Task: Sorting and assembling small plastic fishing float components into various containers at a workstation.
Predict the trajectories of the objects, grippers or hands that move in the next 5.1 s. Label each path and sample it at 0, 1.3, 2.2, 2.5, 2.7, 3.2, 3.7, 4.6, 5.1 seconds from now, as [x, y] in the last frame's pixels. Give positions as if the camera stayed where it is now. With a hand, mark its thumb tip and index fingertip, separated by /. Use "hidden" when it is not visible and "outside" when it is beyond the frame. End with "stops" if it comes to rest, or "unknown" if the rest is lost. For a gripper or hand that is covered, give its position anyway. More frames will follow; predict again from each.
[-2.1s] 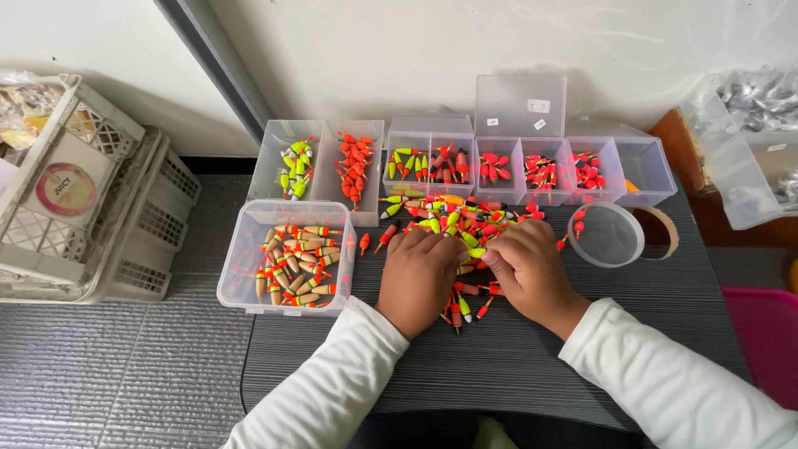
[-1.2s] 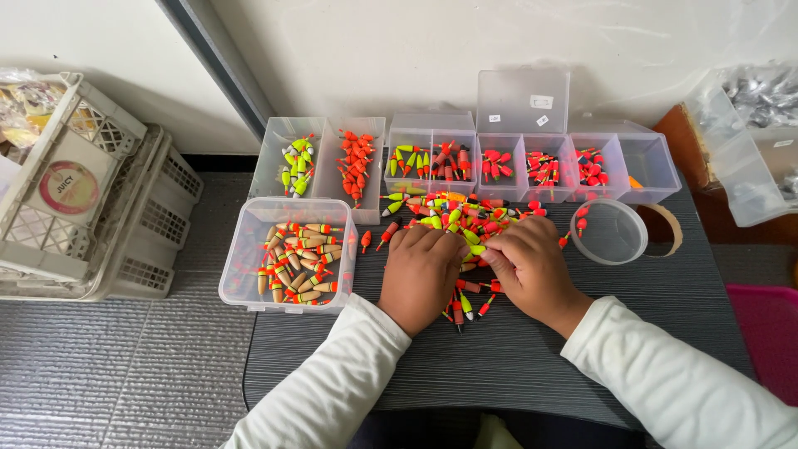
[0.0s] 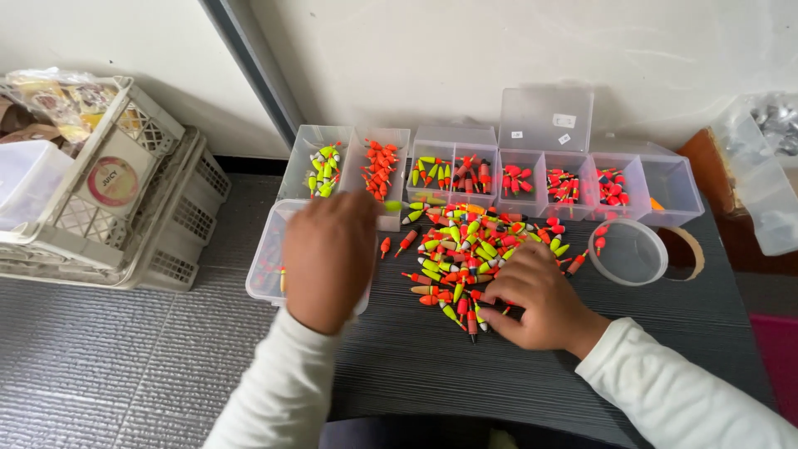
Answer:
red fishing float: hidden [487, 272] [490, 273] [490, 272] [490, 272] [492, 272] [491, 273] [491, 269] [500, 172]
left hand: [369, 208]/[372, 210] [483, 278]/[478, 267] [482, 271]/[482, 267] [487, 278]/[485, 263] [481, 269]/[482, 264] [483, 273]/[481, 265] [480, 268]/[478, 266] [484, 277]/[482, 259] [412, 260]/[411, 272]
right hand: [477, 309]/[489, 300] [500, 275]/[496, 276] [501, 274]/[497, 279] [505, 273]/[498, 280] [504, 273]/[499, 280] [505, 273]/[499, 278] [505, 273]/[499, 278] [512, 263]/[507, 285] [511, 176]/[518, 177]

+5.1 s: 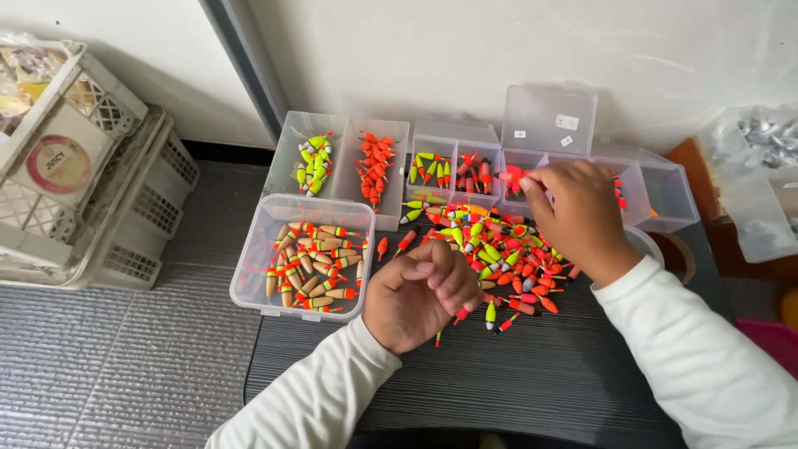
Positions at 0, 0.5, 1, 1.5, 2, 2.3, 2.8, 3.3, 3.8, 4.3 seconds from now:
yellow float with white tip: [490, 314] [490, 314] [490, 314] [490, 314] [522, 312] [519, 304] [520, 302] [514, 298] stops
left hand: [430, 272]/[428, 284] [479, 324]/[462, 309] [445, 325]/[458, 288] [451, 367]/[444, 329] [520, 322]/[524, 304] [518, 310]/[522, 300] [508, 301]/[514, 294] [491, 298]/[501, 291] [488, 295]/[493, 290] [488, 292]/[493, 291]
right hand: [525, 182]/[531, 183] [685, 314]/[695, 288] [733, 331]/[729, 305] [617, 283]/[614, 268] [577, 287]/[574, 280] [535, 306]/[533, 290] [523, 309]/[529, 291] [524, 292]/[520, 296] [518, 298]/[520, 294] [513, 302]/[518, 289]

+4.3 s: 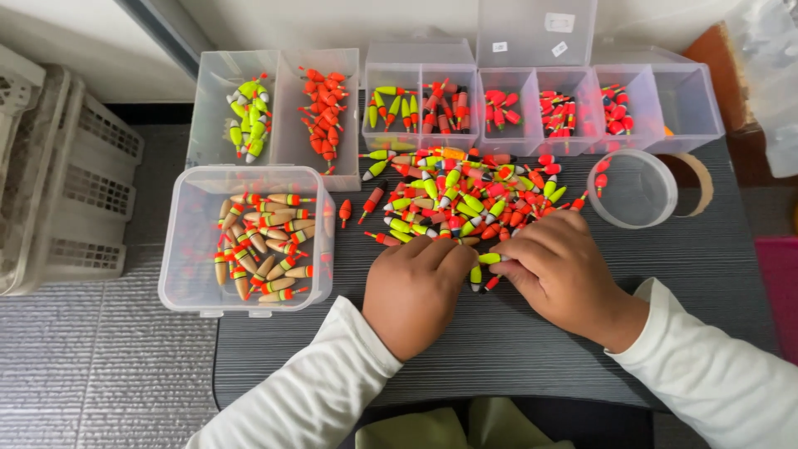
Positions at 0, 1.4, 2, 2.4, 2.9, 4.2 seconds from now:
pink-red fishing float: [457, 285] [457, 285] [457, 274] [497, 259] stops
left hand: [461, 258]/[467, 255] [241, 118]/[182, 78] [449, 284]/[440, 289] [484, 262]/[482, 257] [475, 265]/[483, 257] [465, 265]/[479, 254]
right hand: [492, 265]/[497, 248] [488, 276]/[483, 247] [491, 290]/[484, 279] [504, 265]/[513, 258] [504, 279]/[504, 267] [504, 276]/[499, 253]

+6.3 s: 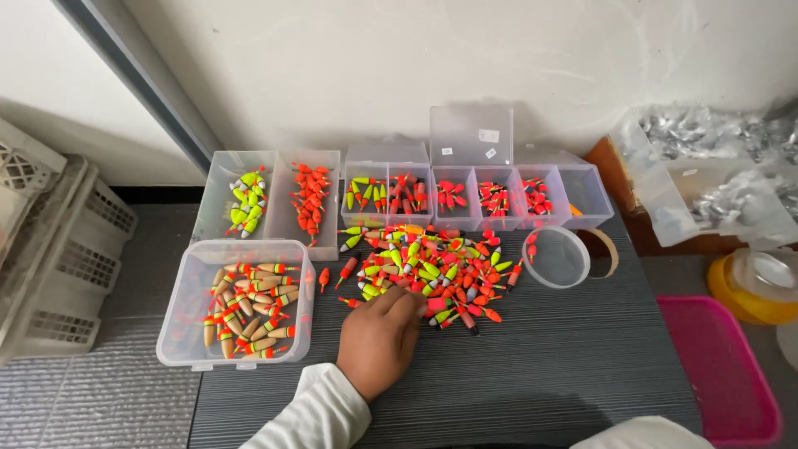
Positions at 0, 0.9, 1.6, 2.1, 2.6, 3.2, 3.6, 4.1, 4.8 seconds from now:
pink-red fishing float: [435, 304] [435, 296] [458, 180] hidden hidden hidden hidden hidden hidden
left hand: [414, 310]/[422, 302] [410, 305]/[420, 297] [398, 290]/[401, 279] [404, 294]/[399, 276] [402, 302]/[406, 301] [406, 292]/[404, 297] [410, 294]/[407, 300] [410, 292]/[406, 297] [405, 290]/[404, 295]
right hand: outside/[446, 427] [435, 306]/[437, 294] [464, 207]/[469, 182] [429, 252]/[433, 237] [427, 307]/[427, 294] [428, 299]/[427, 284] [433, 299]/[432, 297] [432, 304]/[433, 308] [424, 307]/[428, 292]

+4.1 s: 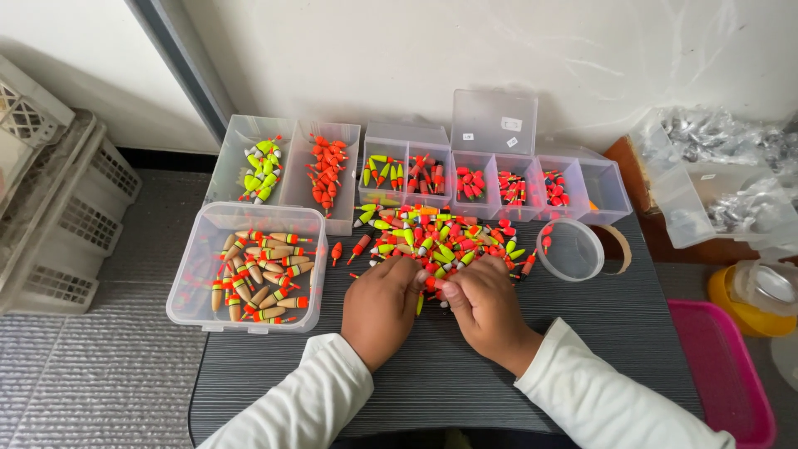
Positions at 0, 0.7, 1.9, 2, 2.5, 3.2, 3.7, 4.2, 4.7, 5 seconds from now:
left hand: [424, 271]/[419, 277] [419, 269]/[417, 275] [423, 272]/[417, 279] [423, 272]/[417, 279] [426, 277]/[416, 281] [388, 258]/[395, 244] [417, 268]/[411, 257] [398, 254]/[403, 251] [403, 262]/[409, 255] [397, 256]/[405, 249]
right hand: [446, 285]/[445, 290] [437, 288]/[441, 274] [447, 285]/[445, 285] [446, 285]/[446, 283] [443, 284]/[443, 294] [425, 247]/[421, 230] [426, 271]/[420, 252] [446, 284]/[449, 264] [412, 287]/[420, 276] [406, 285]/[411, 287]

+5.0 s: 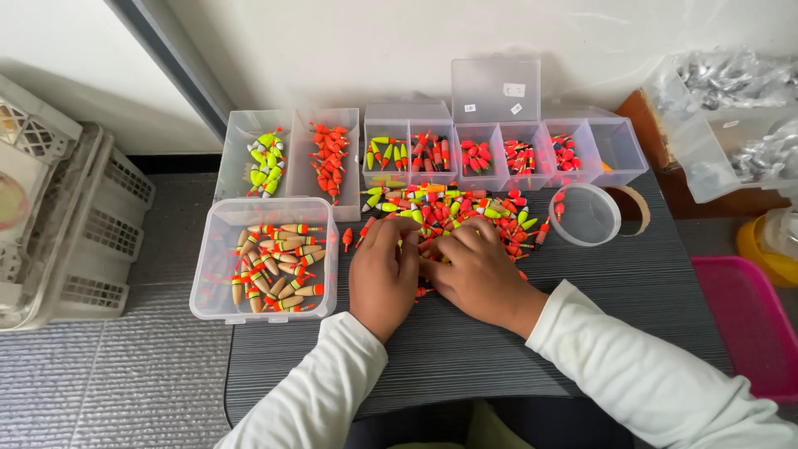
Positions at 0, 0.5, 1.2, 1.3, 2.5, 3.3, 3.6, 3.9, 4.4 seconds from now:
small orange float: hidden [426, 283] [435, 251] [438, 252] [445, 247] stops
left hand: [408, 237]/[416, 229] [408, 233]/[417, 227] [429, 239]/[435, 251] [432, 241]/[433, 261] [444, 252]/[443, 239] [443, 252]/[443, 236] [441, 244]/[442, 226] [444, 252]/[441, 239] [440, 248]/[439, 237]
right hand: [420, 264]/[426, 266] [434, 260]/[432, 262] [444, 256]/[443, 244] [444, 256]/[443, 244] [459, 242]/[457, 251] stops

